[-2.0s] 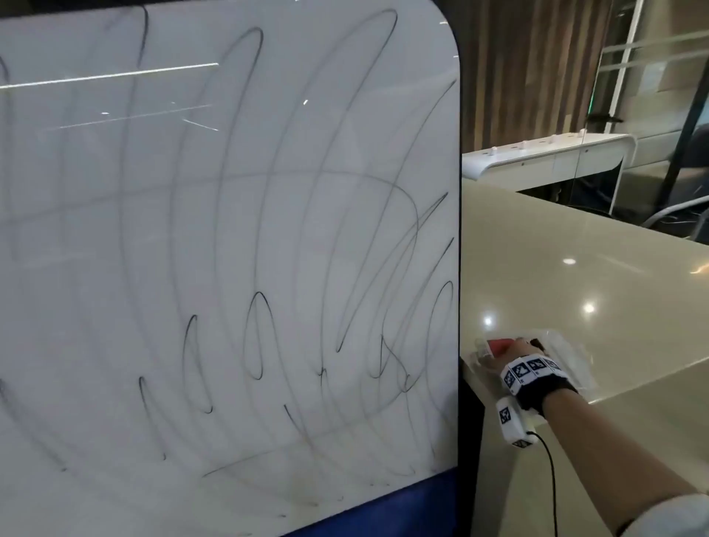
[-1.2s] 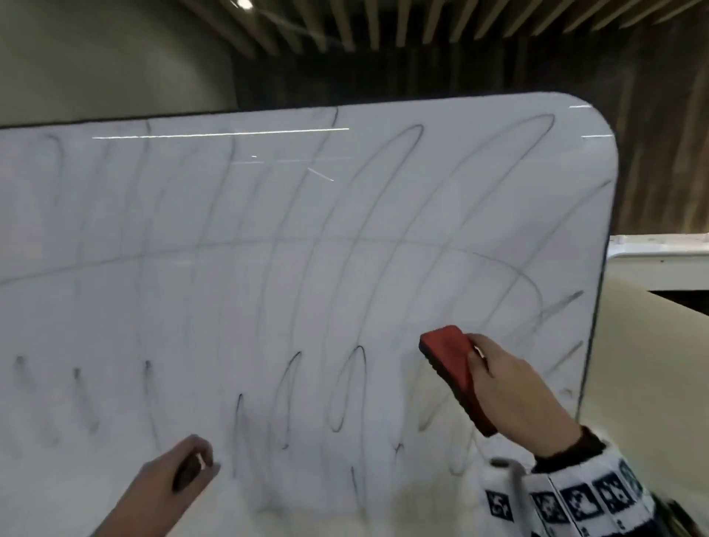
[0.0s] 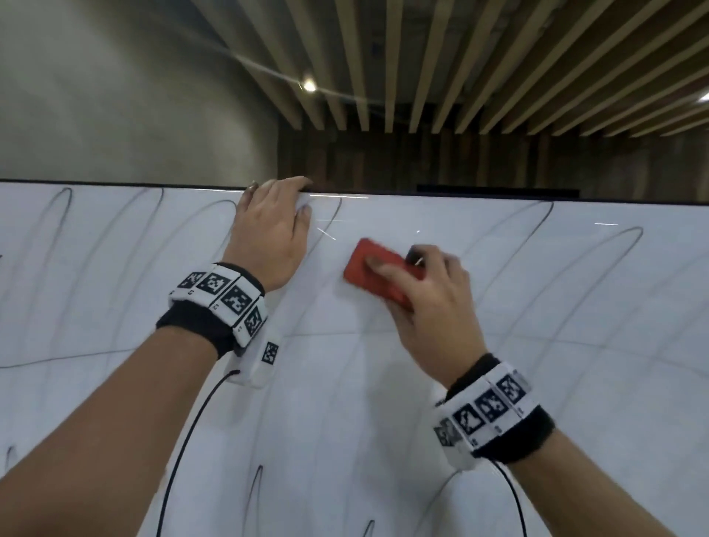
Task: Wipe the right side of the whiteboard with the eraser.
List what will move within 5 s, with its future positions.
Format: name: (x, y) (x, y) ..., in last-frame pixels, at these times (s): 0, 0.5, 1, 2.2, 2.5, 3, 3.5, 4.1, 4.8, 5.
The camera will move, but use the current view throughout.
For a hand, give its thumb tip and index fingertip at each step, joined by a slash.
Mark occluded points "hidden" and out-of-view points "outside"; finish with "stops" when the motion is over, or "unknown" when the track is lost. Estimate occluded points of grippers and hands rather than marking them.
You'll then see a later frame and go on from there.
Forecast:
red whiteboard eraser: (383, 273) (405, 202) (375, 214) (408, 289) (578, 224) (463, 263) (401, 348) (449, 325) (698, 248) (533, 279)
left hand: (303, 207)/(307, 187) (290, 214)/(304, 195) (280, 211)/(301, 190) (347, 185)/(331, 183) (384, 223)/(370, 190) (376, 229)/(366, 188) (376, 231)/(366, 188) (377, 230)/(365, 189) (416, 233)/(404, 190) (456, 235)/(435, 195)
right hand: (393, 295)/(379, 261) (407, 230)/(403, 189) (380, 243)/(369, 206) (424, 306)/(398, 276) (552, 250)/(581, 203) (471, 294)/(465, 247) (417, 369)/(392, 342) (460, 346)/(444, 312) (668, 262)/(704, 223) (537, 300)/(539, 261)

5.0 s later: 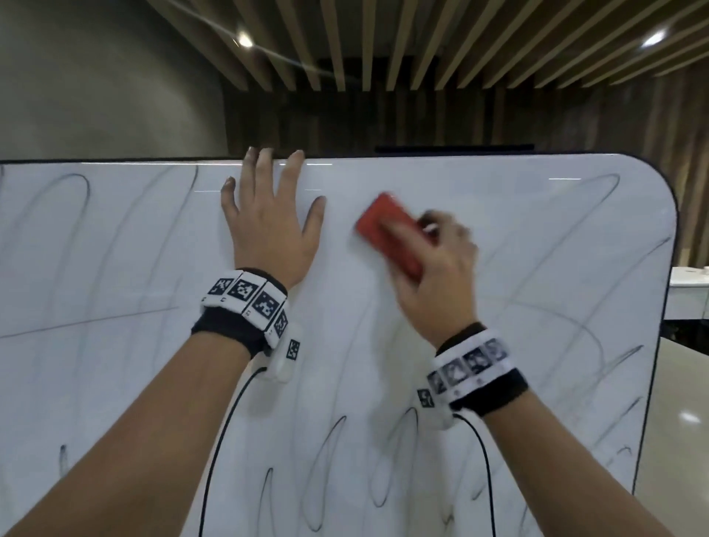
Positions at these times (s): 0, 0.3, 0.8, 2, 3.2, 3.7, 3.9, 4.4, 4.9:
red whiteboard eraser: (394, 235) (513, 197) (447, 234) (416, 313) (643, 235) (655, 276) (533, 250) (497, 276) (510, 301)
left hand: (316, 196)/(294, 156) (310, 201)/(290, 156) (310, 203)/(290, 155) (317, 198)/(290, 157) (403, 215)/(379, 166) (421, 224)/(387, 167) (417, 226)/(386, 166) (414, 231)/(384, 168) (407, 236)/(380, 170)
right hand: (399, 256)/(398, 217) (491, 214)/(518, 174) (432, 260)/(445, 221) (425, 331)/(416, 302) (611, 247)/(666, 223) (621, 285)/(681, 276) (521, 268)/(544, 236) (492, 296)/(507, 262) (505, 324)/(522, 282)

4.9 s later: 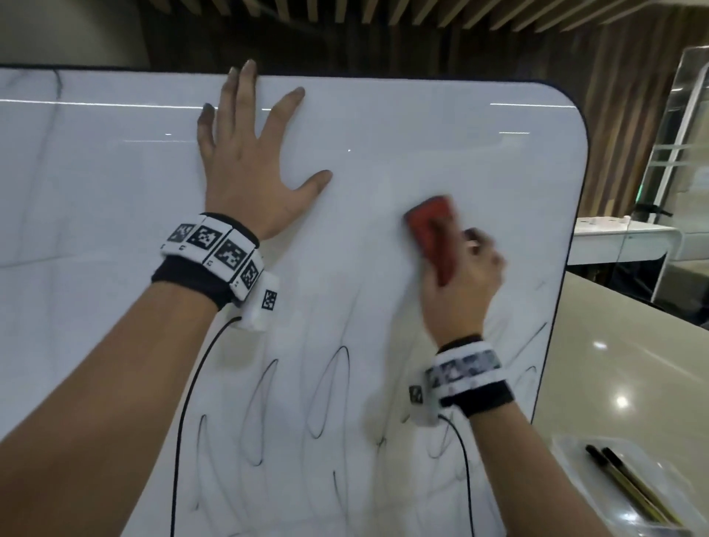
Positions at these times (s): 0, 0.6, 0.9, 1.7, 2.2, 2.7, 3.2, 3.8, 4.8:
red whiteboard eraser: (434, 238) (415, 215) (284, 343) (256, 268) (312, 289) (416, 289) (377, 312) (427, 294) (524, 315)
left hand: (327, 170)/(293, 91) (231, 212)/(201, 152) (198, 227)/(170, 169) (160, 234)/(165, 183) (191, 246)/(168, 195) (197, 257)/(167, 207) (277, 270)/(281, 219) (302, 271)/(278, 222) (362, 292)/(353, 249)
right hand: (429, 261)/(445, 219) (402, 235)/(417, 197) (304, 353)/(274, 343) (271, 294)/(248, 268) (315, 315)/(305, 284) (404, 308)/(416, 276) (383, 336)/(372, 312) (425, 316)/(425, 288) (502, 327)/(525, 302)

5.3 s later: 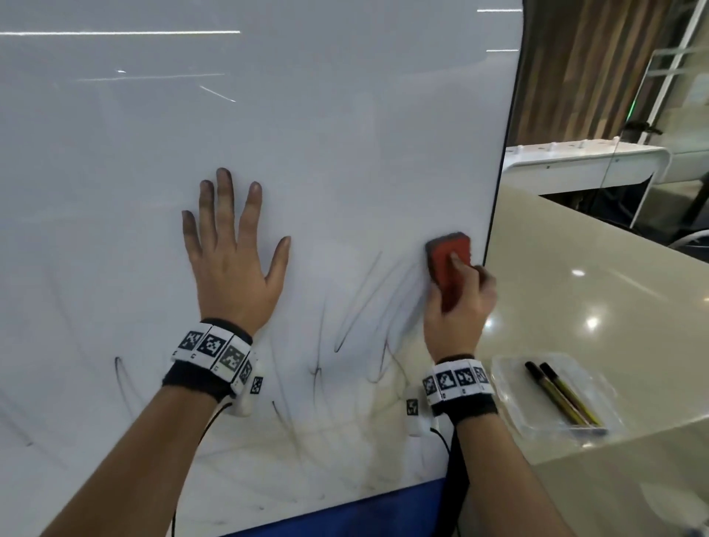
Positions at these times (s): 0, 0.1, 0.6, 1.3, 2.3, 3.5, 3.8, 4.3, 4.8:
red whiteboard eraser: (449, 269) (483, 294) (456, 320) (434, 278) (386, 281) (197, 364) (229, 298) (286, 315) (313, 323)
left hand: (280, 235)/(247, 185) (281, 235)/(247, 187) (288, 243)/(249, 194) (288, 250)/(252, 205) (286, 264)/(257, 220) (87, 288)/(98, 231) (76, 295)/(97, 236) (105, 292)/(99, 242) (138, 305)/(107, 255)
right hand: (432, 288)/(450, 261) (463, 299)/(491, 283) (434, 327)/(462, 308) (418, 297)/(441, 273) (372, 299)/(388, 275) (213, 380)/(195, 364) (227, 317)/(225, 298) (277, 333)/(279, 312) (310, 344)/(312, 321)

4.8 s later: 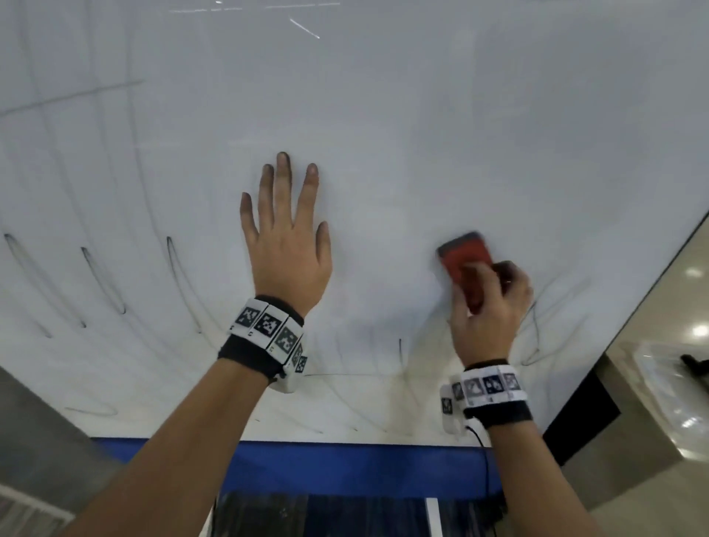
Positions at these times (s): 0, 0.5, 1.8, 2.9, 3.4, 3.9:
red whiteboard eraser: (469, 269) (471, 292) (601, 321) (560, 350) (552, 381) (552, 419)
left hand: (321, 224)/(306, 169) (415, 240)/(426, 194) (439, 265)/(416, 217) (454, 281)/(425, 239) (445, 294)/(423, 255) (442, 303)/(422, 266)
right hand: (459, 290)/(470, 267) (472, 312)/(472, 293) (569, 328)/(593, 318) (535, 356)/(560, 346) (533, 378)/(559, 378) (539, 419)/(559, 420)

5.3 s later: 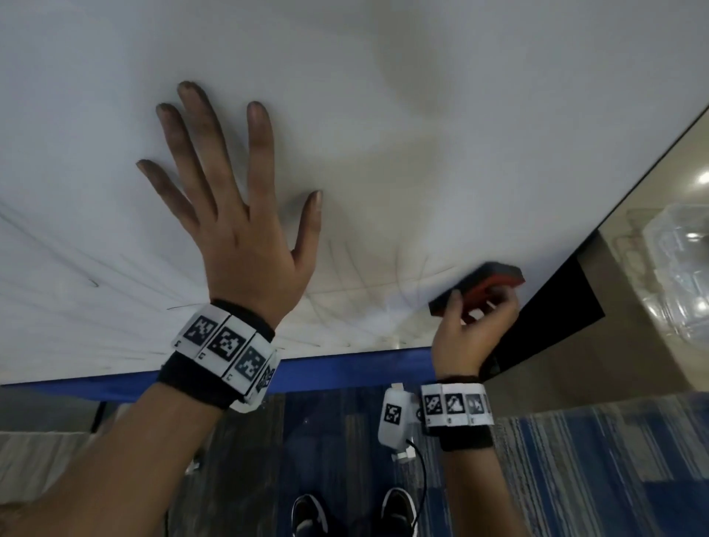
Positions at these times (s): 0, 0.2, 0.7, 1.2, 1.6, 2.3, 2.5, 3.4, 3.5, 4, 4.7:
red whiteboard eraser: (479, 290) (470, 312) (450, 322) (438, 320) (465, 302) (391, 248) (427, 279) (396, 320) (400, 314) (341, 358) (355, 325)
left hand: (311, 185)/(238, 123) (310, 189)/(240, 127) (314, 199)/(249, 137) (320, 208)/(265, 144) (298, 233)/(277, 161) (288, 239)/(280, 172) (273, 252)/(272, 182) (191, 205)/(86, 119) (191, 205)/(91, 122) (197, 210)/(107, 141) (202, 223)/(131, 162)
right hand: (458, 295)/(493, 287) (453, 311)/(487, 309) (436, 327)/(463, 330) (426, 316)/(459, 319) (448, 300)/(484, 297) (363, 262)/(396, 243) (400, 284)/(437, 269) (390, 319)/(414, 321) (395, 313)/(422, 314) (343, 354)/(355, 354) (347, 316)/(377, 318)

